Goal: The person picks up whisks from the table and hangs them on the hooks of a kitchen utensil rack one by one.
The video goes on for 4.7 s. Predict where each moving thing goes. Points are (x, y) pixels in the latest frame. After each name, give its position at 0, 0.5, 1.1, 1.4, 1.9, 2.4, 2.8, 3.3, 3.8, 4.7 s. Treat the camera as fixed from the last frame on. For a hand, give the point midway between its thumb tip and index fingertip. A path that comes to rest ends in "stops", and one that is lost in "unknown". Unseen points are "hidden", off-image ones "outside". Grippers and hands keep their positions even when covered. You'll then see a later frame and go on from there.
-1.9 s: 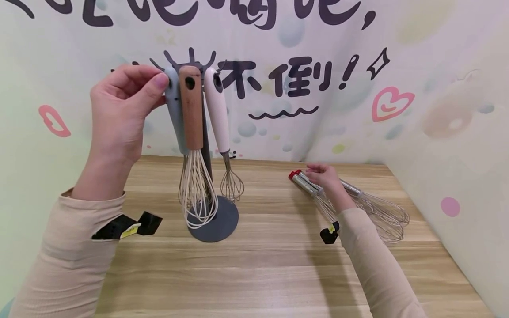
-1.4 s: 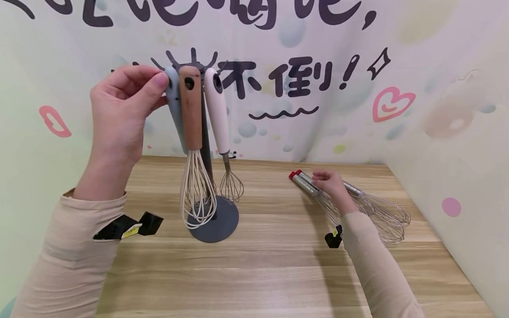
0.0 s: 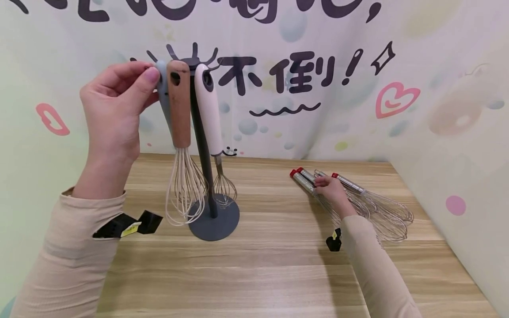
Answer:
small red-capped steel whisk: (315, 193) (314, 194) (312, 195) (312, 195) (312, 194) (313, 188) (308, 182) (301, 168) (293, 151) (281, 131)
right hand: (312, 186) (310, 188) (308, 190) (308, 190) (308, 189) (307, 183) (301, 173) (295, 157) (288, 140) (278, 123)

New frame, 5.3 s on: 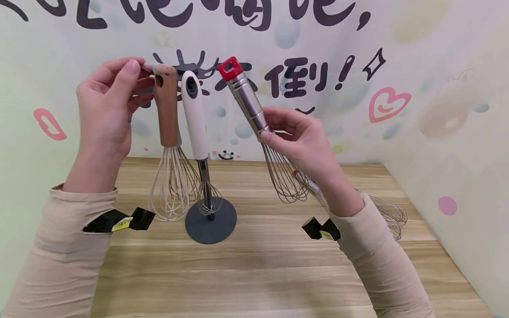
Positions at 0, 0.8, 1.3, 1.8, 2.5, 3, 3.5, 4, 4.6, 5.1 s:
small red-capped steel whisk: (264, 133) (253, 136) (245, 138) (235, 140) (227, 139) (207, 139) stops
left hand: (143, 62) (150, 67) (149, 67) (151, 68) (151, 67) (150, 67) (151, 67) (148, 65) (137, 61) (161, 70)
right hand: (260, 125) (247, 125) (241, 128) (235, 132) (228, 133) (228, 133) (242, 132) (258, 135) (263, 137) (266, 139)

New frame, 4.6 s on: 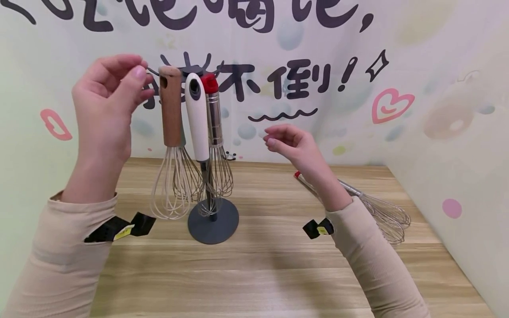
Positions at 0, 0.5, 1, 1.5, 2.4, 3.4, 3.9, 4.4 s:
white-handled whisk: (200, 143) (200, 143) (200, 143) (200, 143) hidden hidden hidden (182, 145)
wooden-handled whisk: (172, 143) (171, 143) (160, 139) stops
left hand: (143, 64) (167, 72) (164, 70) (157, 69) unknown
right hand: (266, 138) (269, 140) (274, 142) (276, 142) (289, 143) (304, 167) (314, 182) (316, 187)

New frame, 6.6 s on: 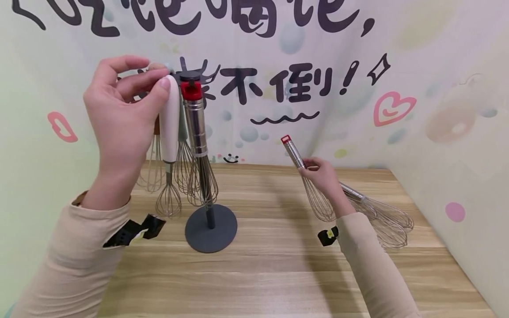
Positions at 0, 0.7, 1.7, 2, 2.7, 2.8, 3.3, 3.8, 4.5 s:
large red-capped steel whisk: (307, 178) (281, 151) (257, 140) (249, 138) (241, 138) (241, 138) (241, 140) (240, 144) (223, 145)
white-handled whisk: (169, 146) (154, 140) stops
left hand: (159, 73) (140, 69) (136, 68) stops
right hand: (299, 165) (274, 141) (250, 130) (242, 129) (235, 130) (235, 129) (234, 130) (231, 133) (219, 139)

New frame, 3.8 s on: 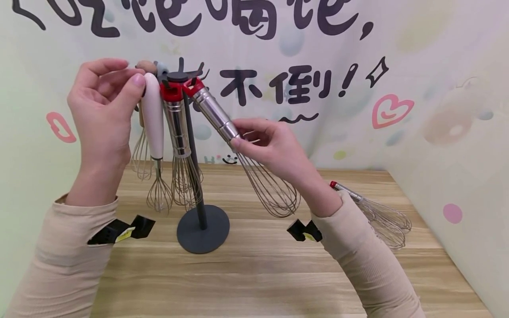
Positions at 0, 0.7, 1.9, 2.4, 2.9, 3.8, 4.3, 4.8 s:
large red-capped steel whisk: (239, 147) (222, 147) (199, 148) (195, 147) stops
white-handled whisk: (156, 143) (156, 143) (153, 144) (153, 144) (153, 144) (154, 143) (152, 143) (145, 139)
right hand: (231, 135) (219, 141) (205, 146) (209, 146) (217, 144) (232, 143) (249, 143) (282, 147)

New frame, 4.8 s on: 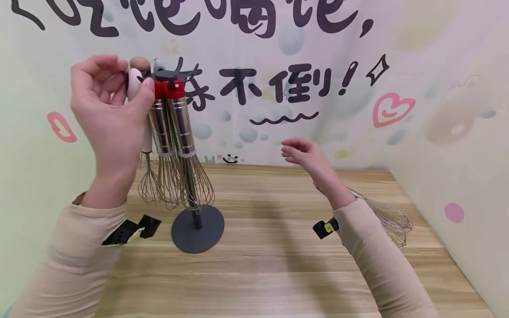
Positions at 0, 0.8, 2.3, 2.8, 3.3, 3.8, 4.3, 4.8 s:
slim all-steel whisk: (354, 211) (354, 211) (351, 211) (349, 212) (349, 211) (348, 205) (335, 184) (315, 165)
left hand: (136, 71) (127, 67) (119, 68) (120, 69) (120, 68) (119, 67) stops
right hand: (282, 146) (319, 165) (334, 197) (333, 201) (333, 200) (332, 193) (325, 172) (308, 145)

